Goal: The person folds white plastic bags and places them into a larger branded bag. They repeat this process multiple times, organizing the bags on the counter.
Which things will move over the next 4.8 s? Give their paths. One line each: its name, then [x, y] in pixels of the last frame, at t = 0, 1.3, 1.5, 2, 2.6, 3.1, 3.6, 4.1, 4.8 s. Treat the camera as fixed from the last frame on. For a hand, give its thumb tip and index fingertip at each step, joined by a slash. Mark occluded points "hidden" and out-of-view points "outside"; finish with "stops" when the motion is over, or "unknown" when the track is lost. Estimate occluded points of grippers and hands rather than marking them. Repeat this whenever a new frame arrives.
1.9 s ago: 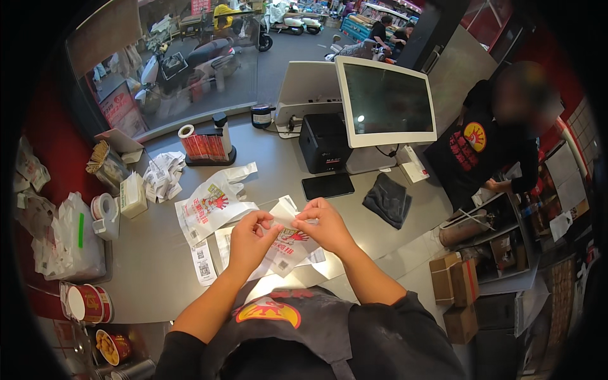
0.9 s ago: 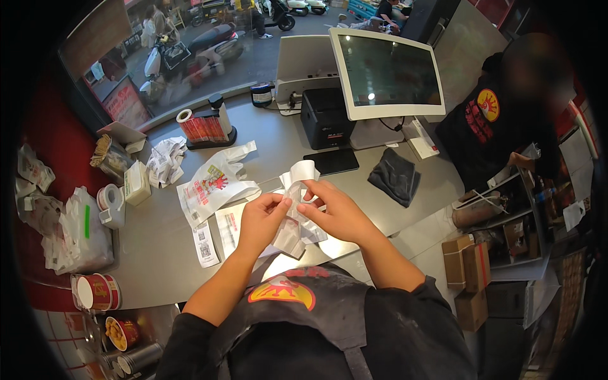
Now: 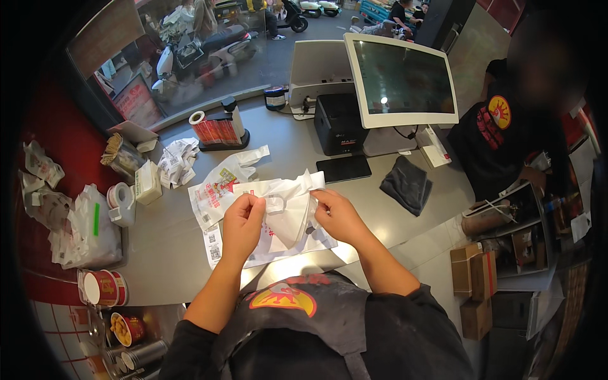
white printed plastic bag: [283, 209] [214, 182] [217, 183] [212, 181] [212, 181] hidden hidden hidden hidden
white printed plastic bag: [283, 246] [275, 232] [276, 230] [285, 212] [294, 193] [218, 157] [213, 170] [223, 177] [211, 174]
white printed plastic bag: hidden hidden hidden [266, 242] [266, 242] [266, 242] [266, 242] [270, 221] [267, 214]
left hand: [261, 199]/[261, 212] [232, 195]/[221, 169] [243, 199]/[224, 168] [262, 205]/[254, 179] [278, 204]/[274, 205] [175, 186]/[180, 177] [201, 177]/[194, 175] [226, 178]/[217, 167] [281, 230]/[280, 224]
right hand: [319, 208]/[309, 191] [298, 219]/[306, 221] [302, 219]/[306, 221] [300, 217]/[311, 215] [318, 192]/[303, 193] [319, 198]/[324, 193] [400, 197]/[412, 187] [324, 205]/[331, 203] [296, 222]/[303, 215]

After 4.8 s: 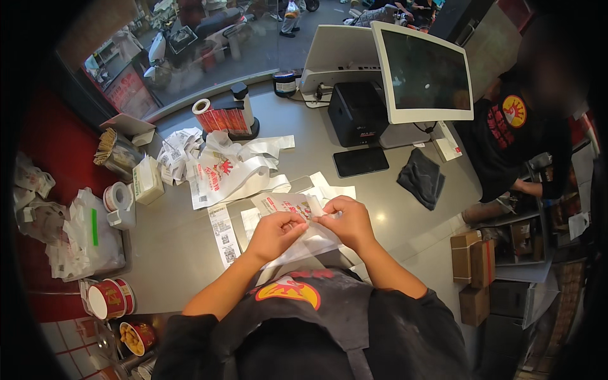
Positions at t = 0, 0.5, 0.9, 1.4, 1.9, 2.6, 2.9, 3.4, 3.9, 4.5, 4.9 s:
white printed plastic bag: [297, 218] [297, 202] [209, 157] [212, 159] [212, 159] hidden hidden hidden hidden hidden hidden
white printed plastic bag: hidden [299, 244] [299, 244] [302, 225] [312, 214] [209, 163] [238, 160] [217, 158] [217, 158] hidden hidden
white printed plastic bag: hidden hidden hidden hidden [296, 250] [287, 227] [296, 220] [307, 215] [275, 192] [222, 159] [223, 163]
white printed plastic bag: hidden hidden hidden hidden hidden hidden hidden hidden [291, 236] [292, 227] [308, 215]
left hand: [304, 229]/[301, 222] [253, 199]/[263, 194] [184, 162]/[184, 155] [231, 182]/[219, 168] [290, 212]/[292, 209] [178, 159]/[178, 157] [235, 165]/[218, 152] [302, 208]/[295, 203] [229, 192]/[234, 187] [208, 151]/[205, 153] [229, 187]/[220, 177]
right hand: [319, 220]/[325, 211] [337, 191]/[314, 195] [323, 213]/[331, 203] [323, 204]/[330, 201] [318, 199]/[310, 203] [319, 209]/[328, 210] [326, 205]/[330, 205] [313, 207]/[321, 206] [331, 193]/[327, 194] [326, 212]/[331, 212] [319, 212]/[325, 209]

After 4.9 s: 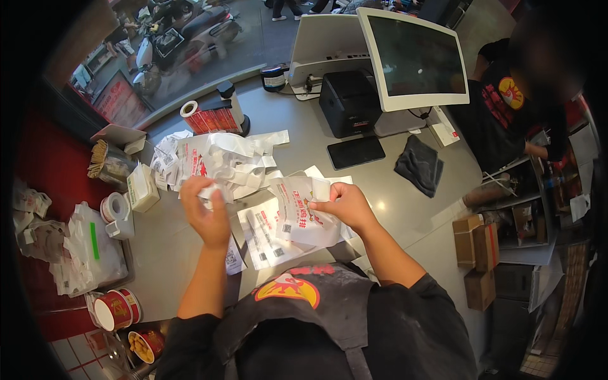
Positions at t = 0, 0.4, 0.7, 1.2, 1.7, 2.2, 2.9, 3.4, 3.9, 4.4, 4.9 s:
white printed plastic bag: [304, 211] [306, 214] [298, 200] [186, 165] [213, 173] [195, 217] stops
white printed plastic bag: hidden hidden [287, 244] [287, 244] [288, 222] [301, 206] [276, 188] [197, 170] [196, 179] stops
white printed plastic bag: hidden hidden hidden hidden hidden hidden [290, 232] [290, 232] [295, 222] [305, 219] [300, 219]
left hand: [220, 189]/[211, 181] [304, 209]/[304, 203] [285, 201]/[285, 197] [134, 197]/[143, 180] [216, 169]/[211, 158] [266, 195]/[260, 192] [218, 187]/[229, 174] [166, 172]/[165, 170] [236, 204]/[220, 187] [283, 215]/[279, 200] [302, 219]/[297, 207]
right hand: [315, 207]/[321, 203] [305, 196]/[298, 199] [310, 192]/[301, 192] [329, 197]/[337, 188] [322, 204]/[327, 206] [311, 203]/[315, 199] [329, 179]/[313, 183] [322, 202]/[329, 197] [326, 203]/[332, 198] [324, 205]/[328, 206] [317, 208]/[329, 205]

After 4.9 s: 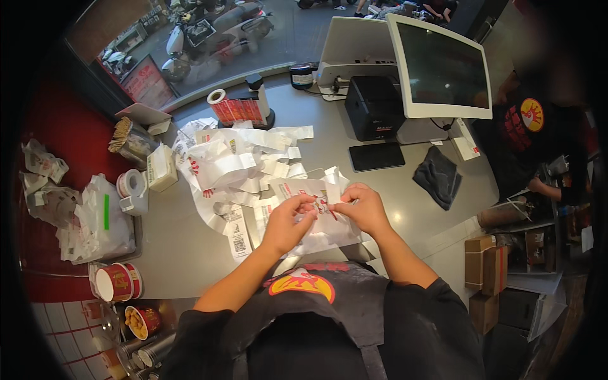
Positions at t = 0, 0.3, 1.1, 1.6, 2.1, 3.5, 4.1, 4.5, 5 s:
white printed plastic bag: [314, 211] [321, 200] [224, 163] [228, 155] [212, 173] hidden hidden hidden hidden
white printed plastic bag: hidden hidden [305, 220] [306, 219] [315, 215] [220, 163] [217, 177] [217, 177] hidden
white printed plastic bag: hidden hidden hidden hidden hidden [312, 215] [313, 207] [315, 184] [119, 200]
left hand: [316, 215]/[313, 202] [306, 202]/[303, 204] [208, 161]/[198, 151] [229, 164]/[200, 139] [271, 195]/[265, 179] [230, 175]/[217, 168] [323, 218]/[320, 214] [281, 186]/[284, 184] [121, 208]/[110, 196]
right hand: [332, 206]/[344, 205] [321, 195]/[320, 201] [423, 182]/[432, 174] [361, 192]/[374, 192] [350, 201]/[354, 198] [349, 208]/[361, 211] [331, 212]/[332, 212] [353, 195]/[349, 200] [323, 216]/[335, 212]

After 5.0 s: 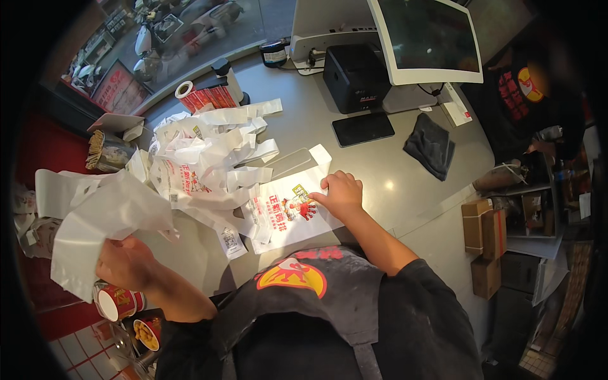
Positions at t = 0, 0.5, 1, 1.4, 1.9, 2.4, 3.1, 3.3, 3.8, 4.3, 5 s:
white printed plastic bag: [100, 223] [193, 183] [185, 200] [185, 200] [185, 200] [185, 200] [185, 200] [185, 200] [185, 200] hidden hidden
white printed plastic bag: [290, 209] [297, 203] [303, 197] [299, 174] [91, 231] [172, 174] [172, 174] [172, 174] [172, 174] hidden hidden
white printed plastic bag: hidden hidden hidden [297, 210] [297, 210] [300, 198] [300, 173] [282, 179] [90, 196] [187, 171] [179, 186]
white printed plastic bag: hidden hidden hidden hidden hidden hidden [307, 219] [307, 219] [307, 219] [311, 195] [303, 175]
left hand: [102, 232]/[91, 222] [193, 160]/[191, 152] [308, 201]/[305, 194] [257, 174]/[267, 166] [74, 272]/[69, 257] [164, 183]/[146, 172] [278, 176]/[282, 176] [232, 170]/[239, 169] [67, 231]/[66, 222] [184, 160]/[175, 151] [274, 177]/[278, 176]
right hand: [313, 198]/[326, 191] [331, 186]/[336, 182] [320, 185]/[325, 185] [337, 172]/[327, 171] [329, 186]/[341, 181] [338, 182]/[346, 180] [323, 181]/[328, 185] [330, 182]/[336, 176] [332, 182]/[341, 176] [340, 178]/[347, 176] [329, 170]/[318, 175]

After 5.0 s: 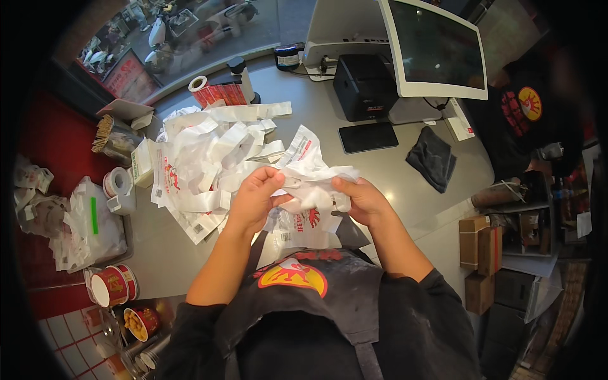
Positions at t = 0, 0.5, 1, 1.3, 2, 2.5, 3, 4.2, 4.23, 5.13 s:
white printed plastic bag: [309, 176] [117, 200] [174, 152] [174, 155] [174, 155] hidden hidden hidden hidden hidden
white printed plastic bag: [304, 227] [304, 227] [308, 212] [289, 202] [262, 208] [158, 212] [124, 165] hidden hidden hidden
bunch of white plastic bags: hidden hidden hidden hidden [206, 169] [206, 169] [206, 160] [182, 134] [178, 132] hidden
left hand: [280, 176]/[283, 176] [68, 238]/[68, 197] [134, 154]/[137, 147] [259, 187]/[252, 179] [270, 207]/[269, 183] [216, 242]/[179, 213] [157, 190]/[141, 164] [189, 161]/[185, 142] [182, 157]/[179, 139] unknown
right hand: [334, 174]/[323, 177] [342, 193]/[356, 178] [331, 201]/[339, 202] [313, 188]/[315, 192] [318, 191]/[309, 177] [213, 176]/[193, 192] [260, 134]/[276, 122] [213, 119]/[193, 132] [213, 116]/[190, 128] [302, 149]/[269, 152]

